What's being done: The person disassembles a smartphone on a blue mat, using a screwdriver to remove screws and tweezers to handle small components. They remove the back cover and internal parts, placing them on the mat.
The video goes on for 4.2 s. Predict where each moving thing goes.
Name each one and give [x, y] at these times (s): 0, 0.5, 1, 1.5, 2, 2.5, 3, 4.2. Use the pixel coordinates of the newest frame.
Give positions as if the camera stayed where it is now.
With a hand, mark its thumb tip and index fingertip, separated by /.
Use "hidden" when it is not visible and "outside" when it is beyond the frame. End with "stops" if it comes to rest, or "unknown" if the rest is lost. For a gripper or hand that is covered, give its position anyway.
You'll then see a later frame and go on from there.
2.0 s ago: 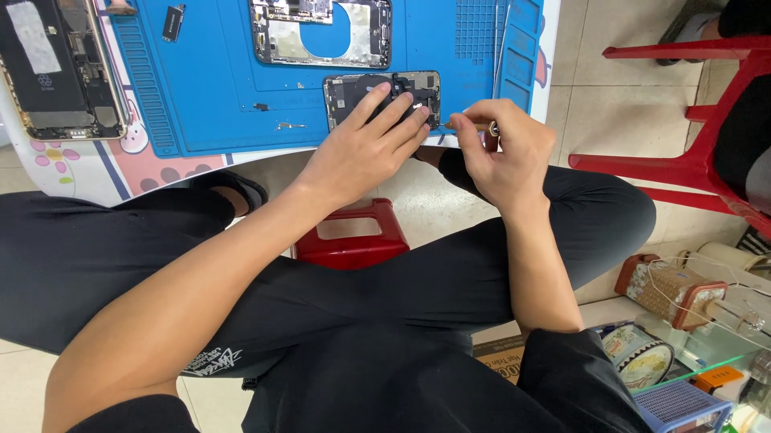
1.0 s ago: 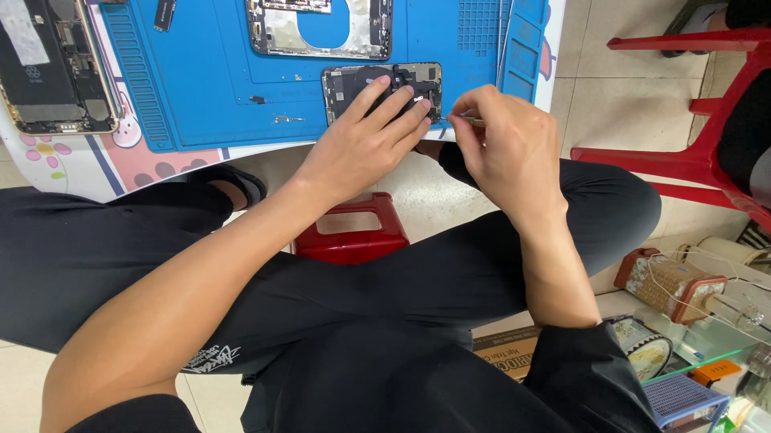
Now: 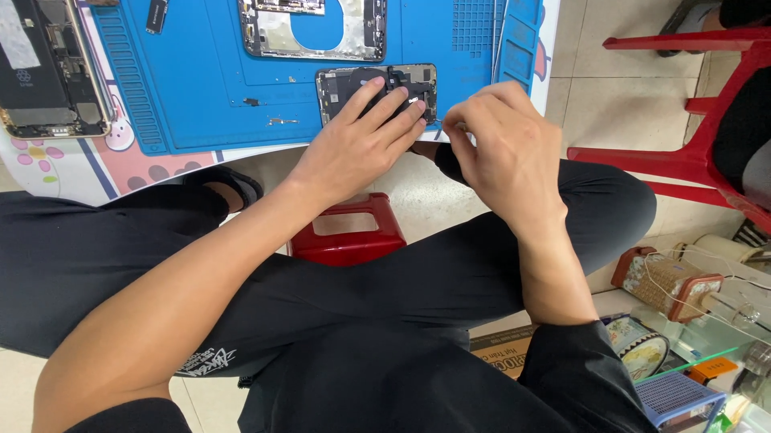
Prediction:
gold precision screwdriver: [465, 125] [467, 121] [478, 121] [508, 101] [508, 83] [511, 79] [511, 81] [468, 104]
left hand: [394, 127]/[422, 117] [392, 129]/[423, 116] [393, 128]/[423, 117] [392, 130]/[423, 117] [402, 136]/[427, 111] [424, 105]/[432, 105] [433, 89]/[430, 96] [411, 113]/[426, 98]
right hand: [460, 111]/[460, 127] [466, 112]/[461, 123] [471, 122]/[468, 119] [490, 100]/[509, 93] [495, 72]/[508, 76] [501, 68]/[514, 75] [504, 68]/[516, 75] [464, 92]/[476, 92]

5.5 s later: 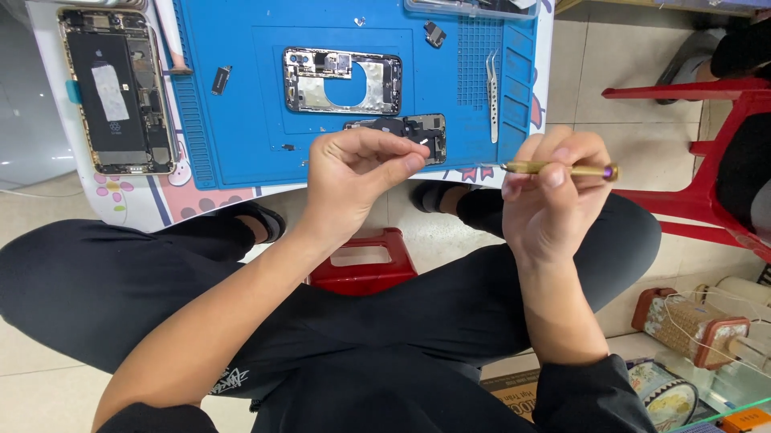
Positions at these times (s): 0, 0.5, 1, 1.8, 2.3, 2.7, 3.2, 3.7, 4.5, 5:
gold precision screwdriver: [554, 170] [507, 150] [487, 160] stops
left hand: [425, 162]/[417, 147] [427, 177]/[416, 162] [423, 179]/[415, 163] [422, 178]/[412, 163] [426, 177]/[415, 164] [423, 175]/[414, 163] [421, 172]/[417, 153] [420, 176]/[413, 161] stops
right hand: [547, 163]/[554, 154] [476, 151]/[491, 142] [448, 161]/[459, 158] [441, 159]/[452, 158] stops

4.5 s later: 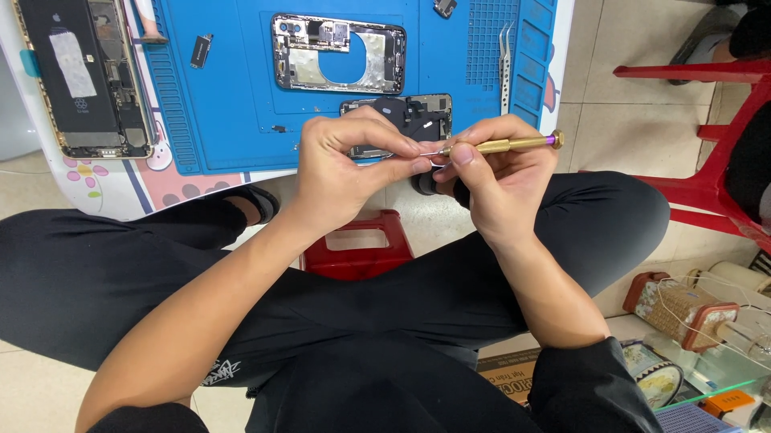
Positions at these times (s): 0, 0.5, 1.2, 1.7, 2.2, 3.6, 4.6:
gold precision screwdriver: [496, 146] [496, 147] [494, 143] [525, 134] [508, 143] [491, 150] [479, 146]
left hand: [430, 165]/[419, 153] [429, 168]/[421, 154] [435, 166]/[427, 124] [419, 149]/[424, 133] [427, 144]/[437, 133] stops
right hand: [454, 145]/[463, 143] [455, 146]/[463, 143] [456, 141]/[464, 139] [489, 127]/[493, 125] [476, 137]/[478, 142] [464, 144]/[463, 143] [484, 129]/[474, 128]

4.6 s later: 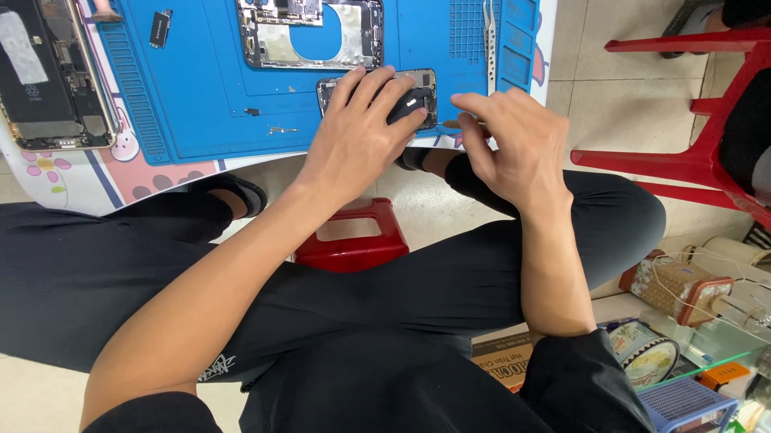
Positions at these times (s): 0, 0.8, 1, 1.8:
gold precision screwdriver: [465, 124] [469, 123] [467, 126] [569, 84]
left hand: [410, 123]/[421, 109] [412, 121]/[422, 109] [412, 123]/[420, 102] [407, 117]/[435, 86]
right hand: [470, 106]/[459, 104] [470, 103]/[462, 99] [469, 105]/[458, 105] [564, 70]/[542, 72]

